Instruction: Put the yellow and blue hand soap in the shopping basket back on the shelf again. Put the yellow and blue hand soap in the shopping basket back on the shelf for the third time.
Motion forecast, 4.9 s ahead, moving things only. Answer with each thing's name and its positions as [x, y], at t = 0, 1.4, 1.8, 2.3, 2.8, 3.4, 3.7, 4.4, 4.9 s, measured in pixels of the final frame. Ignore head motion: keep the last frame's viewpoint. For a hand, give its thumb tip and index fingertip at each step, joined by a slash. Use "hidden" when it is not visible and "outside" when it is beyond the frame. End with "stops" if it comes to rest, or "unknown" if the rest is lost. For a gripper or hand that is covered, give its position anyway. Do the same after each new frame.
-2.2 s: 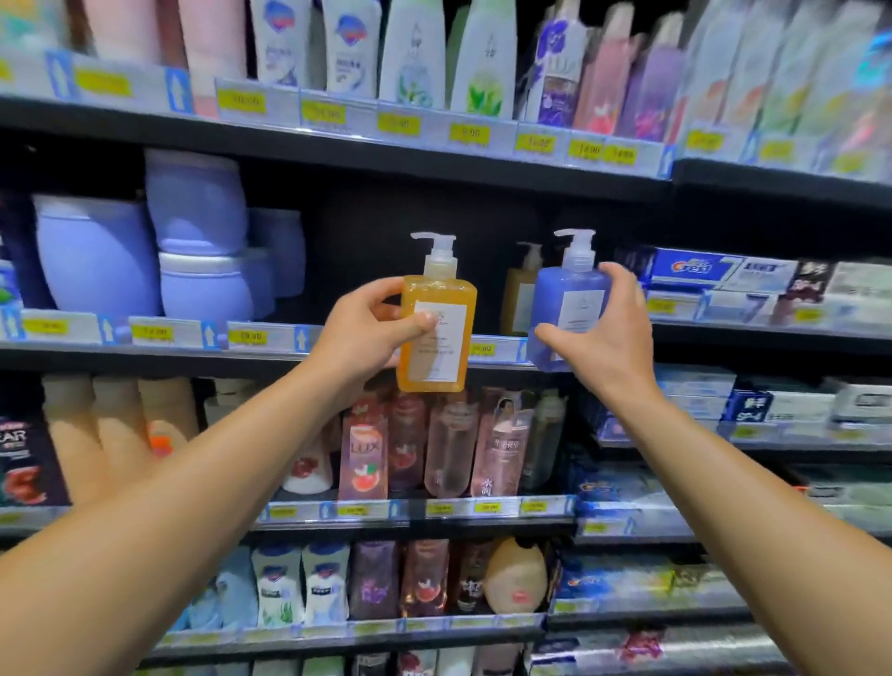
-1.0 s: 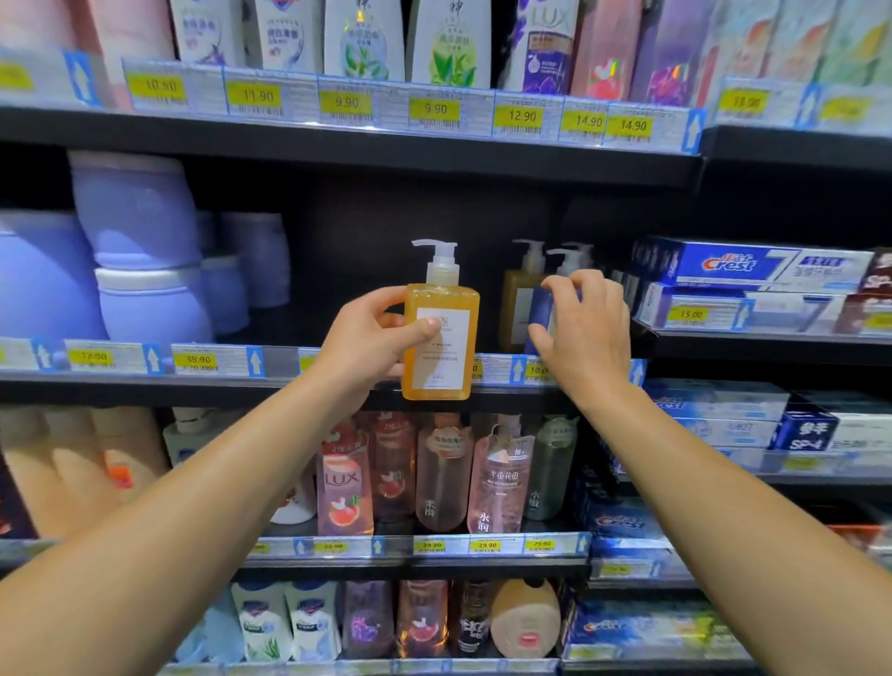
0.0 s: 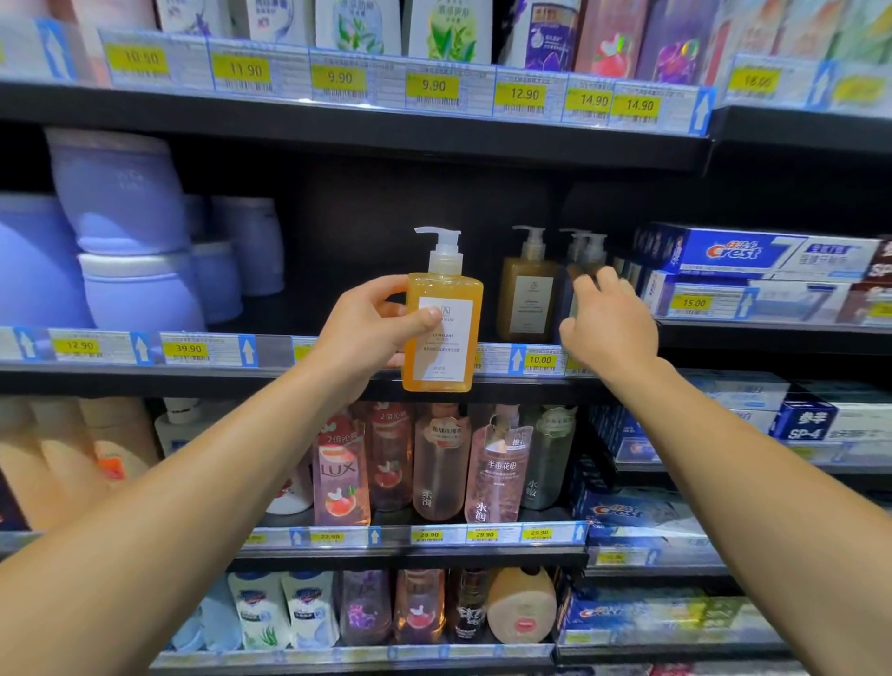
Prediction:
yellow hand soap pump bottle: [442, 326] [522, 303] [543, 301] [546, 300] [545, 301] [503, 313] hidden hidden hidden
left hand: [438, 308]/[433, 282] [498, 310]/[525, 265] [530, 298]/[547, 260] [531, 295]/[550, 253] [529, 304]/[531, 262] [282, 501]/[286, 436] outside/[160, 634] outside outside
right hand: [573, 315]/[582, 285] [552, 383]/[571, 343] [552, 383]/[571, 343] [552, 384]/[571, 344] [553, 383]/[569, 327] [387, 500]/[388, 425] outside/[258, 609] outside outside

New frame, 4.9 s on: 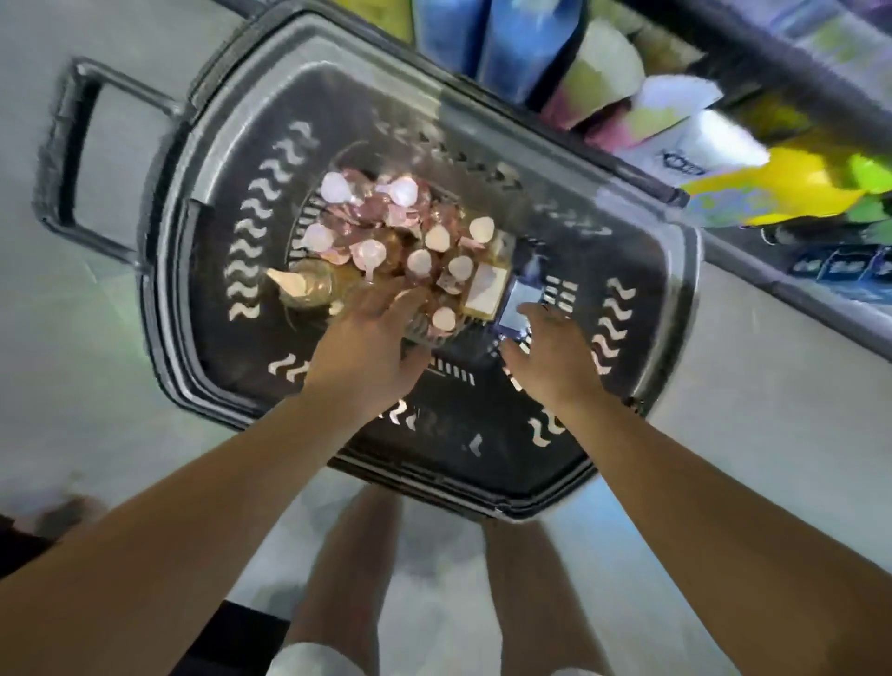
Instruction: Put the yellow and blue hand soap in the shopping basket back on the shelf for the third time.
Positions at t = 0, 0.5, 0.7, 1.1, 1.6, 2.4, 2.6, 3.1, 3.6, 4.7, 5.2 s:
yellow hand soap pump bottle: [485, 287] [485, 287] [485, 287] [480, 305] [499, 346] [446, 300] [435, 299] [441, 315] hidden hidden hidden
blue hand soap pump bottle: [519, 304] [519, 304] [519, 304] [519, 304] [519, 304] [511, 285] [505, 290] [510, 311] outside hidden hidden
left hand: [424, 342]/[420, 285] [434, 289]/[433, 249] [435, 289]/[436, 254] [442, 317]/[440, 274] [502, 362]/[485, 290] [447, 298]/[441, 268] [436, 299]/[426, 265] [442, 315]/[431, 281] [574, 542]/[587, 350] unknown
right hand: [506, 339]/[520, 314] [494, 248]/[503, 254] [492, 251]/[506, 253] [496, 269]/[498, 275] [521, 318]/[520, 307] [484, 302]/[529, 273] [471, 302]/[530, 278] [482, 331]/[532, 286] [752, 592]/outside unknown

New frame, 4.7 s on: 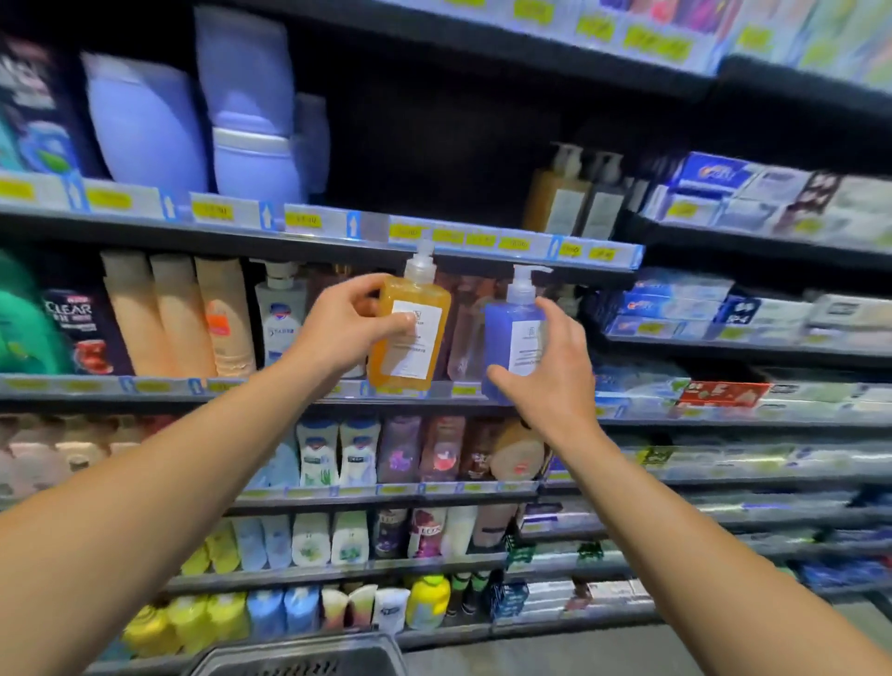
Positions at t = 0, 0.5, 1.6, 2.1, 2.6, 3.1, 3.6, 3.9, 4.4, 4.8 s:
yellow hand soap pump bottle: [410, 332] [513, 261] [544, 232] [541, 234] [539, 236] [539, 236] [573, 178] [564, 195] [572, 202] [586, 202]
blue hand soap pump bottle: [514, 344] [597, 270] [608, 211] [613, 210] [609, 201] [608, 198] [608, 207] stops
left hand: [413, 319]/[409, 286] [512, 251]/[500, 218] [542, 223]/[535, 194] [541, 222]/[528, 196] [539, 223]/[527, 196] [539, 224]/[527, 198] [572, 173]/[556, 144] [566, 191]/[545, 169] [563, 205]/[563, 177] [579, 205]/[582, 177]
right hand: [492, 364]/[537, 297] [579, 283]/[624, 227] [591, 213]/[631, 179] [600, 214]/[620, 183] [586, 219]/[609, 188] [584, 213]/[603, 193] [588, 269]/[601, 239] stops

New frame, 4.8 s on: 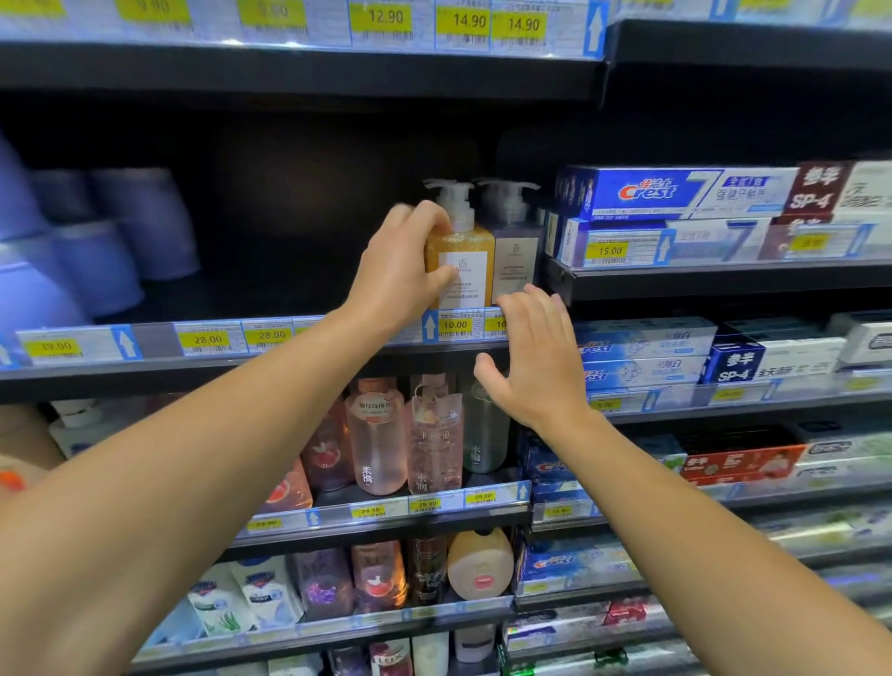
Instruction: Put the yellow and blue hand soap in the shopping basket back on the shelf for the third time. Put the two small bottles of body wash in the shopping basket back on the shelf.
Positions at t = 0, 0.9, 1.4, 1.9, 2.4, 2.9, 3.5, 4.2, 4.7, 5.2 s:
left hand: [455, 265]/[449, 229] [449, 269]/[445, 228] [332, 445]/[327, 388] outside outside outside outside outside outside outside
right hand: [483, 351]/[503, 300] [484, 347]/[504, 292] [394, 466]/[406, 398] outside outside outside outside outside outside outside

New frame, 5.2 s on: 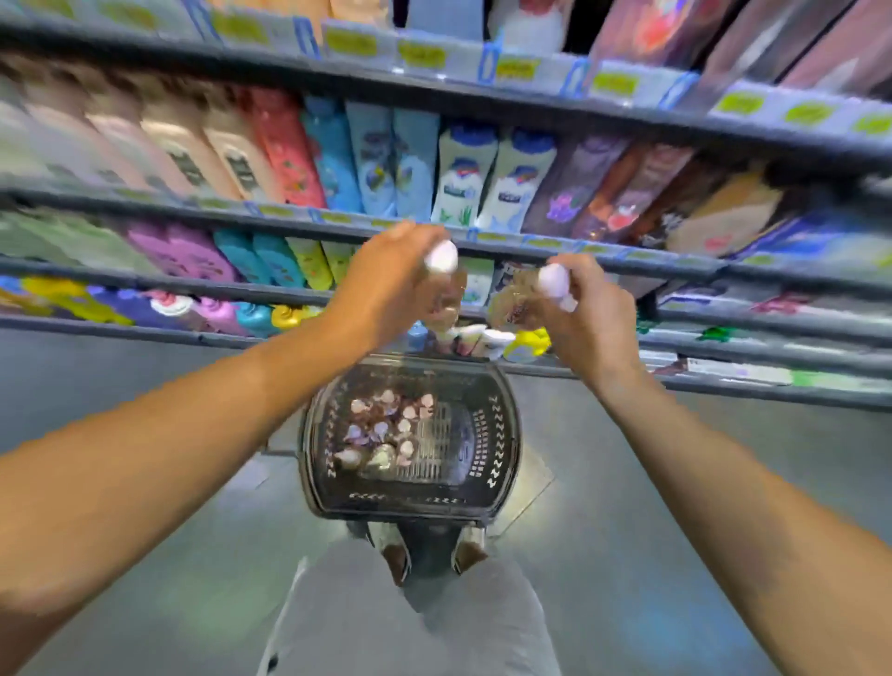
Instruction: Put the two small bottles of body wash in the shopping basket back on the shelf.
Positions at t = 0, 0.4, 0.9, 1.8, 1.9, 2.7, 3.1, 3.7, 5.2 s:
small peach body wash bottle: [525, 298] [668, 140] hidden hidden hidden hidden hidden outside outside
small peach body wash bottle: [440, 291] [483, 106] outside hidden hidden hidden hidden outside hidden
left hand: [444, 276]/[443, 237] outside unknown
right hand: [535, 289]/[546, 276] [728, 47]/outside unknown

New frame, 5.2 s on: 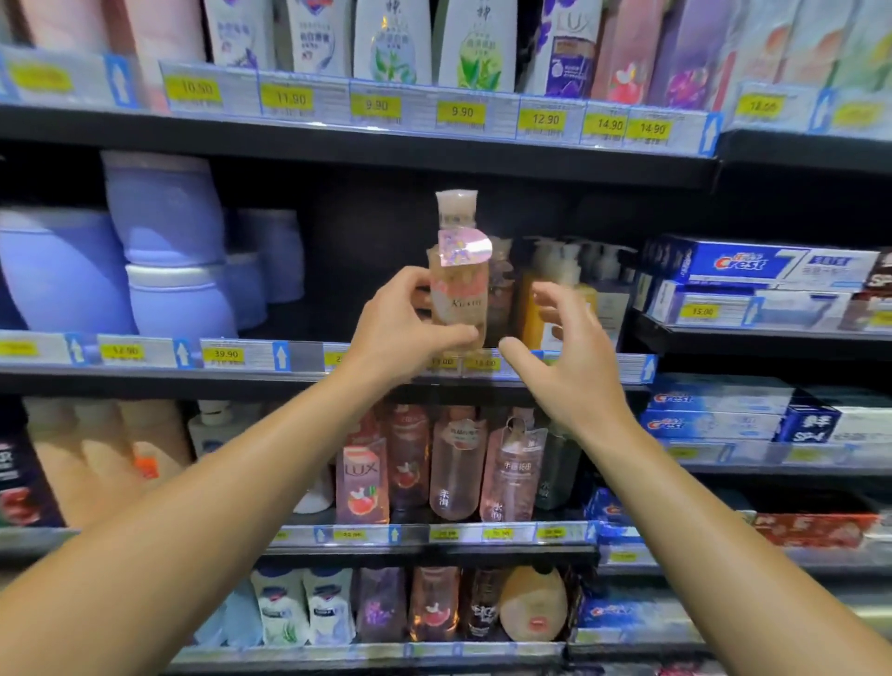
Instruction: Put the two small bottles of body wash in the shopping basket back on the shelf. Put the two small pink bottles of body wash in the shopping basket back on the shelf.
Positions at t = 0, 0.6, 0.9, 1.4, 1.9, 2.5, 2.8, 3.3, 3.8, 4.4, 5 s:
small peach body wash bottle: [459, 282] [492, 300] [490, 301] [487, 303] [506, 305] [501, 300] [500, 299] [498, 301] hidden hidden hidden
left hand: [479, 334]/[454, 290] [504, 344]/[473, 308] [498, 348]/[476, 313] [491, 341]/[478, 318] [504, 313]/[491, 280] [495, 298]/[483, 273] [504, 296]/[488, 268] [423, 394]/[423, 341] [202, 667]/[206, 592] outside outside
right hand: [503, 338]/[530, 284] [543, 404]/[567, 350] [542, 403]/[566, 350] [542, 403]/[565, 352] [541, 403]/[565, 351] [541, 402]/[565, 352] [541, 403]/[565, 352] [456, 463]/[475, 404] [264, 662]/[280, 580] outside outside

